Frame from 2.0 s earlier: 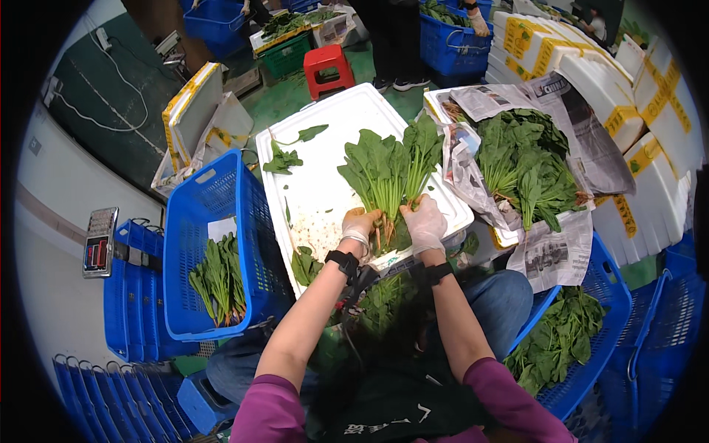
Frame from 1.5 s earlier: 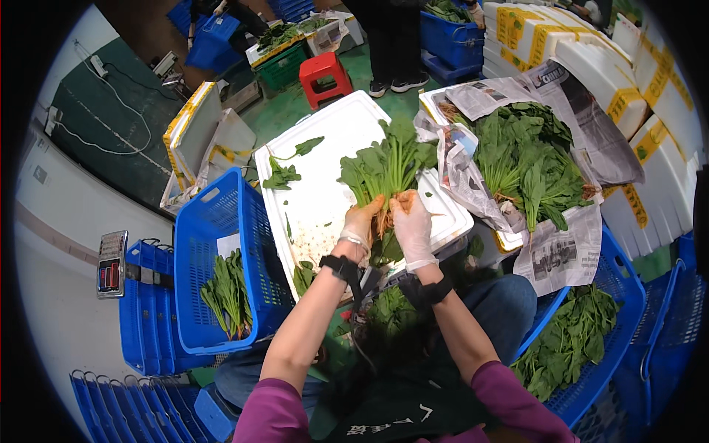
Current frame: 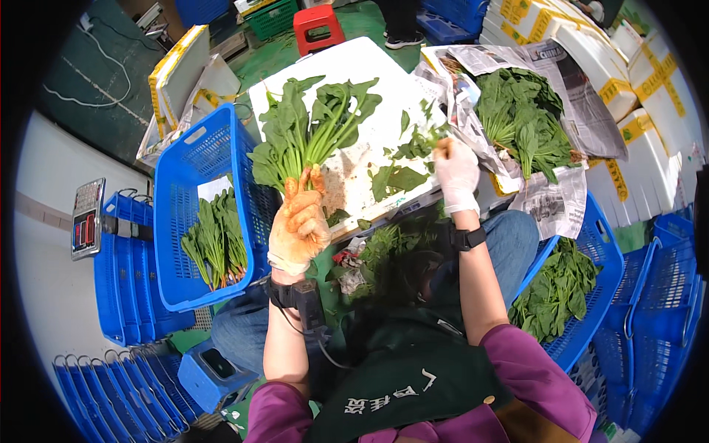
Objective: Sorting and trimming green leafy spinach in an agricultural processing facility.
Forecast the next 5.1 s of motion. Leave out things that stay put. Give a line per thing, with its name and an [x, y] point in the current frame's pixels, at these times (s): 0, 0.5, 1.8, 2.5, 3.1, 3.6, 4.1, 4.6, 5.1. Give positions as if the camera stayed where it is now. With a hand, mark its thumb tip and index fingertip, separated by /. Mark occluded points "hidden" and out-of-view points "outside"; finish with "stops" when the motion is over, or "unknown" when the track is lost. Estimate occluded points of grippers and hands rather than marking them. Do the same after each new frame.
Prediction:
large spinach bunch: [307, 135] [332, 178] [340, 192] [336, 192] [342, 190] [344, 191] [350, 198] [336, 191] [344, 192]
left hand: [291, 180]/[316, 172] [329, 210]/[350, 209] [356, 237]/[368, 233] [357, 237]/[369, 233] [354, 231]/[360, 232] [359, 232]/[362, 233] [363, 234]/[367, 236] [359, 232]/[364, 231] [364, 236]/[367, 237]
right hand: [439, 151]/[444, 147] [399, 166]/[402, 155] [372, 219]/[376, 229] [364, 202]/[369, 204] [380, 208]/[384, 215] [377, 208]/[381, 212] [385, 238]/[380, 239] [434, 203]/[428, 199] [380, 202]/[389, 210]

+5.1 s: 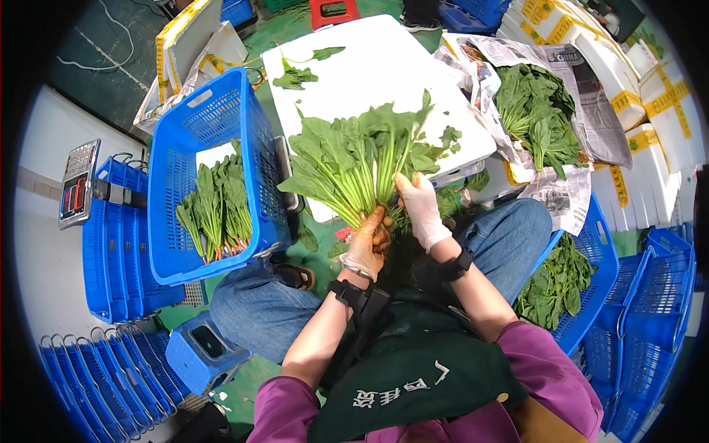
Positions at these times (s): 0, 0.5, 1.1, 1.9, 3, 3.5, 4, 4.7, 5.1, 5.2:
left hand: [379, 210]/[381, 211] [384, 209]/[388, 210] [387, 202]/[391, 208] [380, 204]/[384, 204] [369, 211]/[372, 208] [363, 210]/[371, 205] [350, 215]/[357, 211] [351, 216]/[355, 216] [353, 219]/[360, 218] [353, 219]/[361, 219]
right hand: [397, 176]/[404, 186] [388, 187]/[406, 188] [409, 189]/[409, 199] [551, 169]/[543, 182] [365, 180]/[373, 180] [445, 197]/[449, 200] [368, 212]/[386, 189] [390, 179]/[398, 172] [365, 209]/[365, 194] [362, 213]/[361, 202]

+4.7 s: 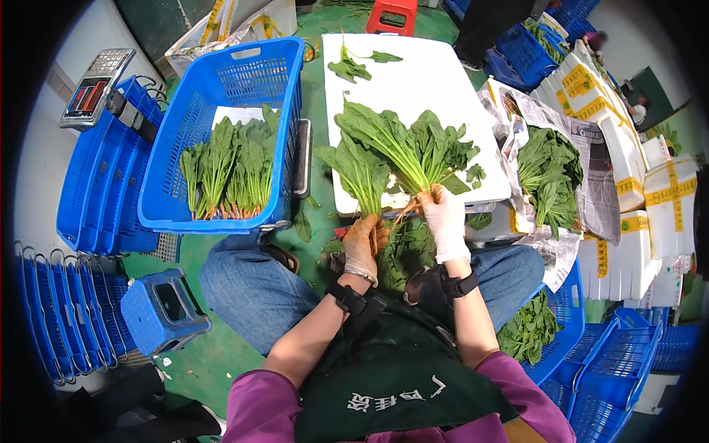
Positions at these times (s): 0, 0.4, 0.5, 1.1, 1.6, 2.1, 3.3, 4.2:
left hand: [371, 216]/[374, 217] [372, 219]/[378, 220] [373, 219]/[379, 222] [377, 219]/[378, 216] [377, 222]/[378, 220] [380, 225]/[379, 216] [375, 235]/[374, 226] [370, 249]/[385, 215]
right hand: [419, 193]/[425, 189] [392, 213]/[396, 199] [386, 216]/[389, 205] [392, 212]/[393, 199] [373, 197]/[378, 194] [377, 217]/[378, 199] [381, 225]/[384, 224] [569, 252]/[562, 240]

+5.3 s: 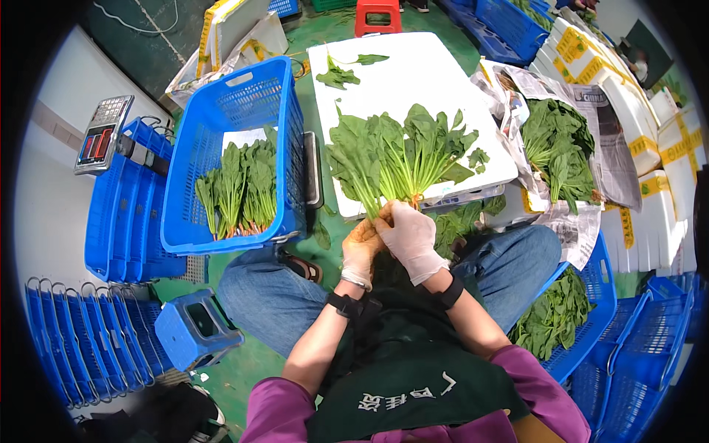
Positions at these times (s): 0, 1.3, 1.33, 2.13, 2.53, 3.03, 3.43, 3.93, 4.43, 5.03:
large spinach bunch: [390, 158] [397, 164] [398, 162] [390, 163] [393, 161] [395, 163] [398, 172] stops
left hand: [381, 228]/[380, 218] [398, 207]/[398, 206] [398, 210]/[398, 207] [392, 218]/[402, 210] [387, 213]/[398, 207] [397, 208]/[401, 206] [396, 224]/[400, 220] [390, 222]/[397, 221] [388, 222]/[398, 221] [383, 219]/[393, 222]
right hand: [376, 222]/[389, 217] [410, 208]/[410, 209] [410, 210]/[411, 212] [413, 210]/[415, 202] [430, 254]/[435, 242] [409, 204]/[407, 210] [417, 218]/[413, 219] [427, 215]/[423, 215] [415, 227]/[426, 212] [441, 232]/[448, 225]

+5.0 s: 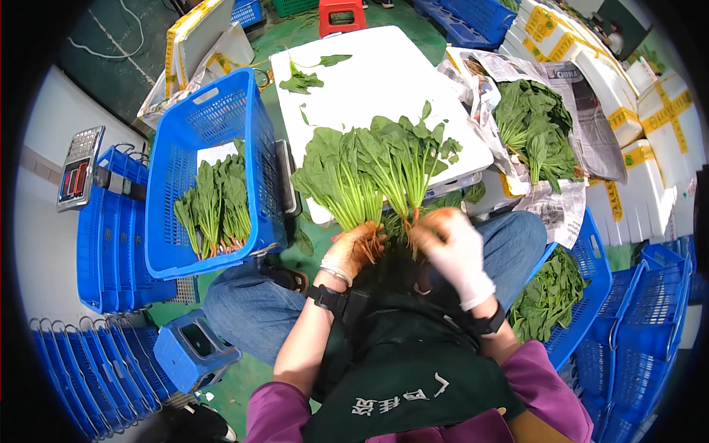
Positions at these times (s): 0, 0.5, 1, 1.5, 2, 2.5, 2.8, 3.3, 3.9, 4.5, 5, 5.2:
large spinach bunch: [371, 173] [364, 180] [355, 171] [369, 170] [364, 177] [365, 177] [363, 173] [362, 174] [367, 169] stops
single spinach leaf: hidden hidden hidden hidden hidden hidden hidden hidden [380, 185] [433, 238] [591, 246] hidden
left hand: [361, 222]/[371, 223] [376, 225]/[381, 220] [376, 221]/[376, 214] [379, 239]/[353, 206] [362, 216]/[376, 217] [383, 227]/[390, 222] [383, 225]/[395, 223] [368, 215]/[393, 219] [379, 213]/[392, 220] [376, 216]/[391, 222] [366, 208]/[393, 210] [385, 206]/[404, 210]
right hand: [419, 231]/[426, 223] [389, 221]/[391, 225] [363, 221]/[398, 197] [387, 205]/[359, 209] [387, 208]/[378, 209] [389, 211]/[382, 217] [406, 188]/[415, 190] [419, 173]/[412, 169] [382, 193]/[395, 181] [400, 236]/[400, 236] [596, 244]/[624, 244] [597, 228]/[612, 221]

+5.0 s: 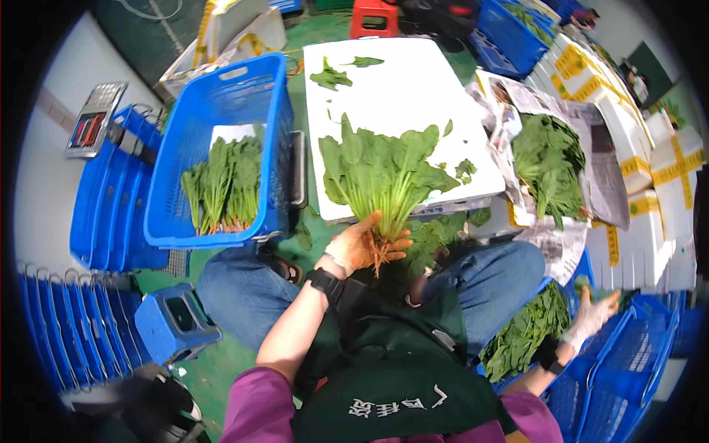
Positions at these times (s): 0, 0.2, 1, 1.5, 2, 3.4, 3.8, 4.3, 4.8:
large spinach bunch: [383, 181] [388, 178] [198, 133] [231, 186] [229, 192] [295, 160] stops
long-stemmed spinach bunch: hidden hidden hidden hidden hidden [597, 181] [551, 157] [569, 188] [518, 95]
small spinach plant: [549, 192] [549, 192] [549, 192] [549, 192] [549, 192] [549, 192] [555, 194] [586, 241] [505, 133]
left hand: [379, 212]/[404, 219] [398, 213]/[415, 221] [214, 161]/[231, 160] [240, 220]/[246, 232] [231, 225]/[217, 221] [566, 242]/[562, 224] [531, 178]/[537, 172] [548, 172]/[544, 180] [473, 142]/[475, 156]
right hand: [592, 287]/[619, 291] [596, 271]/[611, 267] [552, 196]/[560, 181] [520, 170]/[524, 158] [518, 175]/[519, 164] [580, 225]/[579, 223] [549, 221]/[552, 223] [580, 251]/[574, 244] [516, 159]/[503, 162]

